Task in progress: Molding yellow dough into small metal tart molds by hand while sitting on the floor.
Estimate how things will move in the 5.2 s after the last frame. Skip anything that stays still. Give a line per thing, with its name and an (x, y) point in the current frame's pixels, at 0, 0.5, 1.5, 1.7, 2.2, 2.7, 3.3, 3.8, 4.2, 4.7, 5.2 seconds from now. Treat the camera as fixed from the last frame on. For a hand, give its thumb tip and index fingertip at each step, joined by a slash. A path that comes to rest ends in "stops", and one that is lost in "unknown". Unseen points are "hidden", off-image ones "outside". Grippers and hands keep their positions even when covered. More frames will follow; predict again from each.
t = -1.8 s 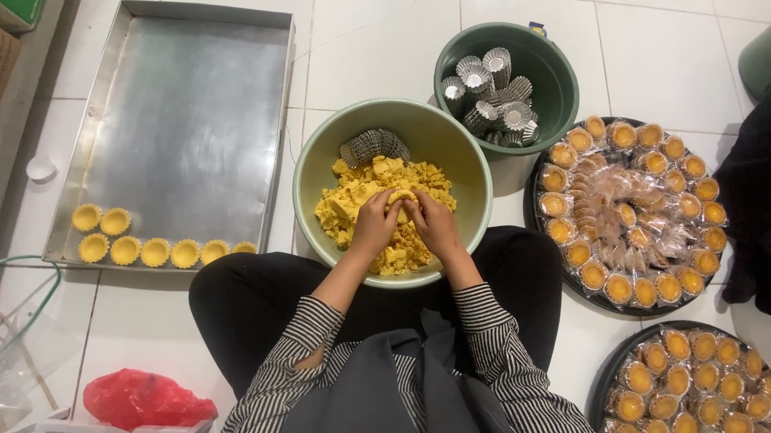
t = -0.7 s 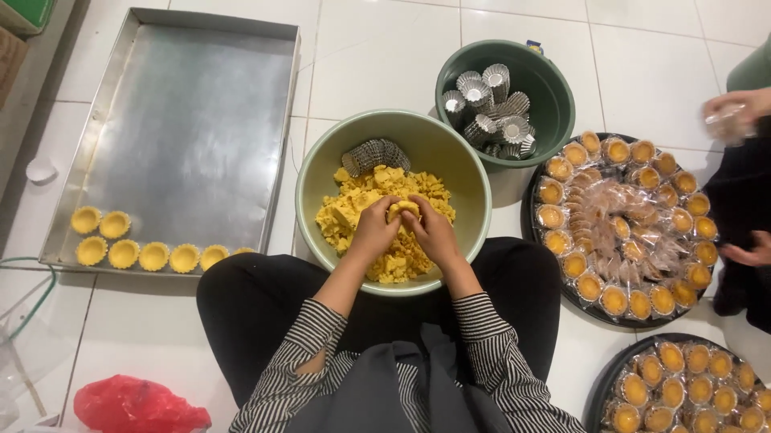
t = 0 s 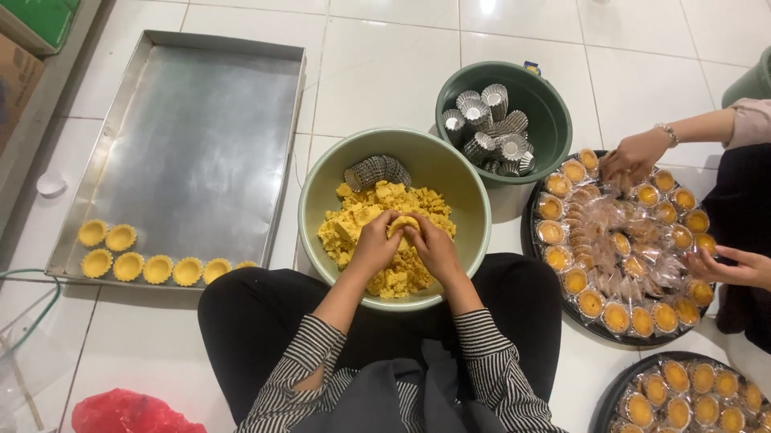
right hand: (410, 227)/(409, 218) (413, 227)/(408, 222) (411, 225)/(409, 219) (412, 226)/(410, 219) (410, 223)/(411, 228) (409, 221)/(412, 234) (407, 226)/(406, 222) (408, 226)/(407, 217) (407, 226)/(404, 218) (408, 225)/(406, 223) (409, 224)/(408, 215)

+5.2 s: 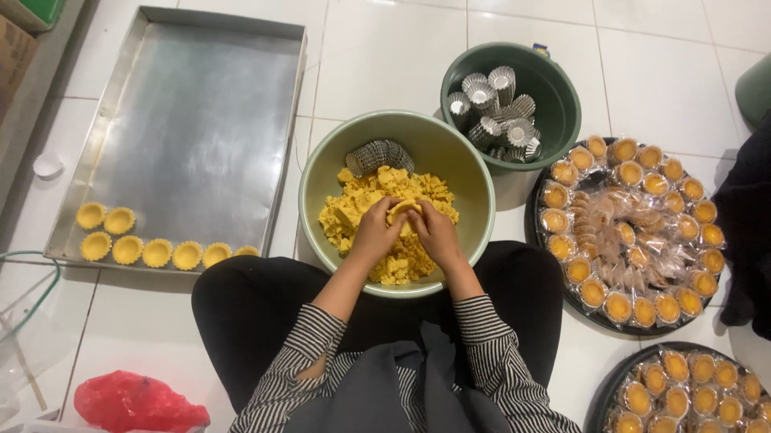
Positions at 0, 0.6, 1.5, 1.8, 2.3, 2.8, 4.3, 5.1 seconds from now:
small metal tart mold lined with yellow dough: (404, 213) (405, 211) (407, 212) (406, 214) (407, 214) (402, 215) (385, 207) (385, 207)
left hand: (400, 216)/(400, 202) (403, 214)/(398, 200) (400, 215)/(403, 202) (400, 216)/(403, 202) (402, 215)/(403, 203) (402, 216)/(394, 188) (386, 202)/(379, 188) (390, 203)/(385, 191)
right hand: (413, 212)/(411, 202) (415, 210)/(413, 200) (412, 213)/(409, 210) (413, 214)/(411, 206) (413, 212)/(411, 207) (411, 215)/(408, 209) (389, 230)/(413, 181) (397, 230)/(419, 187)

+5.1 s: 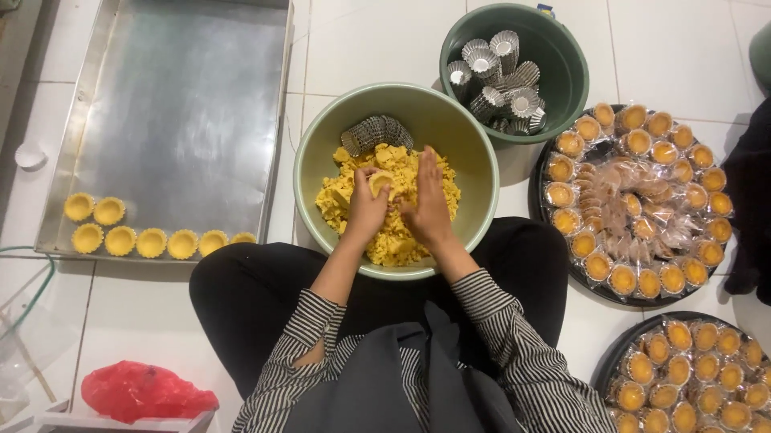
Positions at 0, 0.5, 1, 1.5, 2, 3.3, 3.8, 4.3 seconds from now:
small metal tart mold lined with yellow dough: (382, 185) (385, 184) (386, 183) (390, 194) (384, 190) (400, 188) stops
left hand: (387, 180)/(380, 168) (385, 179)/(383, 170) (385, 187)/(382, 171) (387, 192)/(389, 180) (380, 179)/(377, 177) (397, 186)/(399, 177) (399, 188)/(400, 176) (396, 188)/(394, 179)
right hand: (395, 208)/(417, 163) (396, 217)/(416, 155) (409, 207)/(415, 153) (420, 179)/(414, 171) (444, 169)/(410, 177) (407, 183)/(407, 178) stops

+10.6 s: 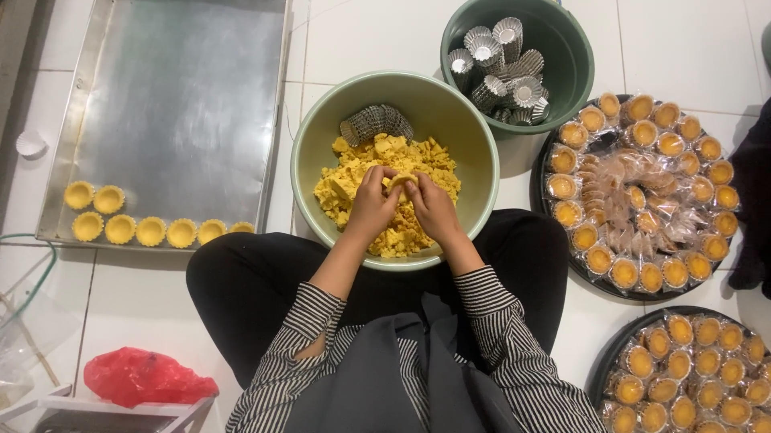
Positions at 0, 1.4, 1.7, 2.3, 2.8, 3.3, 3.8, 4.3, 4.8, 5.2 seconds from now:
right hand: (411, 182)/(406, 177) (410, 182)/(406, 185) (411, 182)/(407, 186) (411, 182)/(409, 179) (411, 183)/(406, 183) (412, 183)/(408, 188) (412, 182)/(409, 183) (412, 184)/(408, 181) (415, 179)/(405, 177) (394, 233)/(399, 159)

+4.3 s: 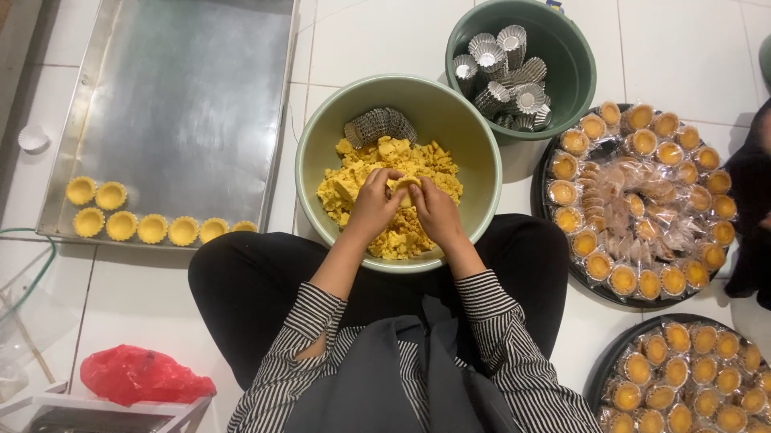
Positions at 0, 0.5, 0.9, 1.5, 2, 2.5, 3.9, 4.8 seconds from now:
small metal tart mold lined with yellow dough: (406, 188) (401, 190) (393, 181) (387, 183) (389, 185) (392, 188) (388, 186) (388, 182)
left hand: (403, 189)/(402, 173) (398, 185)/(402, 174) (393, 176)/(395, 167) (392, 184)/(393, 174) (389, 181)/(389, 167) (388, 182)/(386, 169) (388, 184)/(384, 171) (391, 179)/(383, 168)
right hand: (413, 187)/(409, 183) (417, 182)/(407, 180) (396, 235)/(403, 161) (389, 218)/(401, 149) (386, 225)/(406, 151) (398, 226)/(411, 155) (393, 204)/(419, 158) (393, 216)/(411, 158)

